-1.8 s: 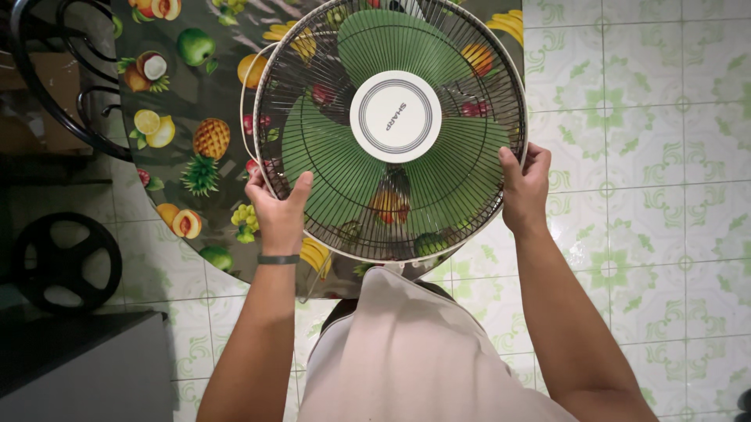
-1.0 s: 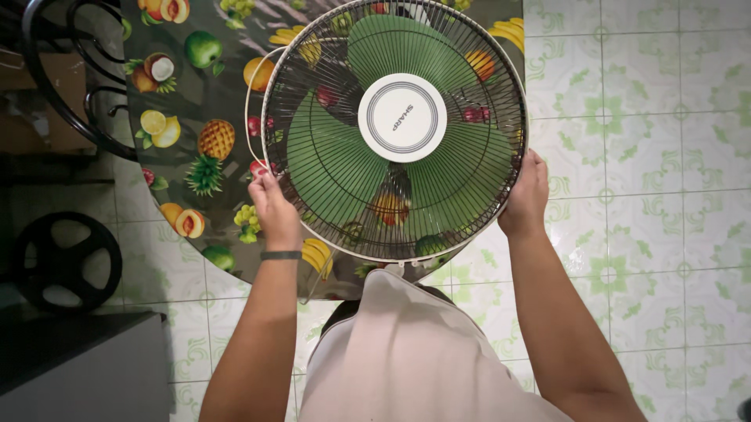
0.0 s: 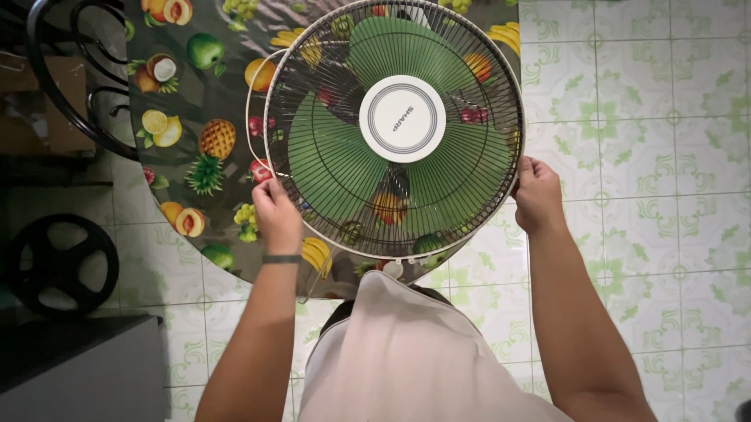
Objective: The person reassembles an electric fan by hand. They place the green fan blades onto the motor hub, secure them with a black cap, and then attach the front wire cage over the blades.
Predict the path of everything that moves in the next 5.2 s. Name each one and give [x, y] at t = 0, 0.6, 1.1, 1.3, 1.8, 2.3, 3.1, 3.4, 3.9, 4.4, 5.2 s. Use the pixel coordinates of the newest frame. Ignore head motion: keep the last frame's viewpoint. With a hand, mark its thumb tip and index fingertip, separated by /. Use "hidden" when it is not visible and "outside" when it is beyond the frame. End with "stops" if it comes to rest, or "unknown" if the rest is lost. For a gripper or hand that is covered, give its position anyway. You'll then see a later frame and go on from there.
left hand: [274, 180]/[275, 183] [286, 196]/[283, 193] [286, 198]/[282, 192] [283, 197]/[273, 176] [288, 148]/[281, 140] [292, 145]/[272, 128] [295, 163]/[272, 145] [297, 164]/[272, 143] [293, 160]/[276, 150] [329, 207]/[328, 201] [329, 208]/[327, 203]
right hand: [524, 154]/[511, 158] [516, 173]/[515, 172] [505, 184]/[510, 173] [503, 184]/[520, 153] [507, 138]/[517, 116] [504, 139]/[513, 114] [497, 150]/[519, 124] [489, 152]/[524, 132] [502, 154]/[493, 142] [506, 162]/[488, 152] [445, 225]/[434, 225]

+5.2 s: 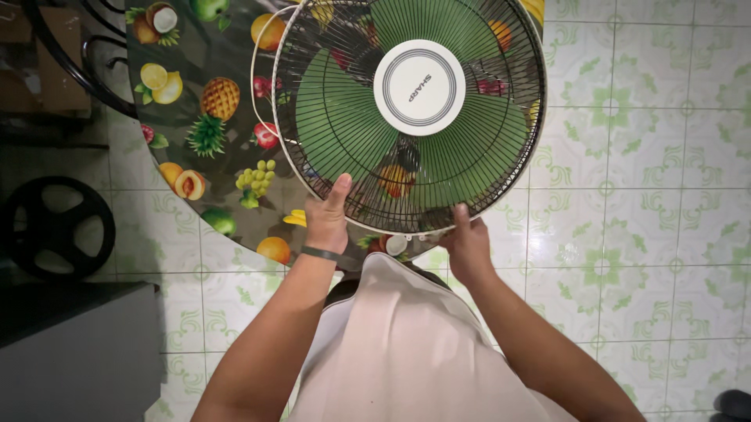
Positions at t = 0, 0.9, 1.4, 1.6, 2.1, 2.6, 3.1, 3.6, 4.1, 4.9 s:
left hand: [345, 179]/[341, 174] [356, 187]/[377, 165] [411, 200]/[430, 160] [416, 211]/[425, 162] [413, 209]/[425, 158] [414, 210]/[425, 158] [386, 190]/[390, 152] [377, 182]/[309, 138] [362, 157]/[275, 131] [346, 181]/[330, 162]
right hand: [462, 205]/[448, 206] [447, 226]/[439, 235] [447, 229]/[440, 234] [442, 234]/[436, 239] [410, 251]/[413, 250] [404, 245]/[434, 211] [403, 241]/[424, 194] [400, 244]/[415, 194] [398, 245]/[412, 190] [395, 241]/[413, 188]

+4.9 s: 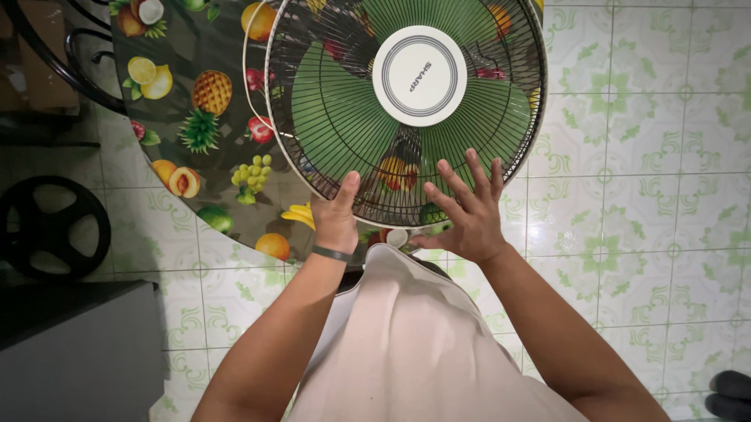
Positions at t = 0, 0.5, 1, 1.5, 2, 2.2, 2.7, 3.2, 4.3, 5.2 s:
front wire fan cage with white Sharp badge: [419, 75] [421, 74] [419, 73] [429, 87] stops
left hand: [354, 178]/[336, 158] [355, 178]/[338, 159] [326, 170]/[282, 155] [373, 167]/[341, 117] [350, 148]/[359, 107] [341, 134]/[353, 102] [324, 144]/[334, 116] [326, 151]/[335, 126] [346, 156]/[353, 133] [348, 158]/[355, 136]
right hand: [408, 237]/[425, 182] [406, 234]/[426, 181] [421, 227]/[442, 172] [459, 192]/[484, 134] [511, 159]/[509, 112] [511, 152]/[506, 109] [544, 154]/[539, 116] [551, 157]/[542, 119] [546, 159]/[534, 124] [545, 158]/[530, 125]

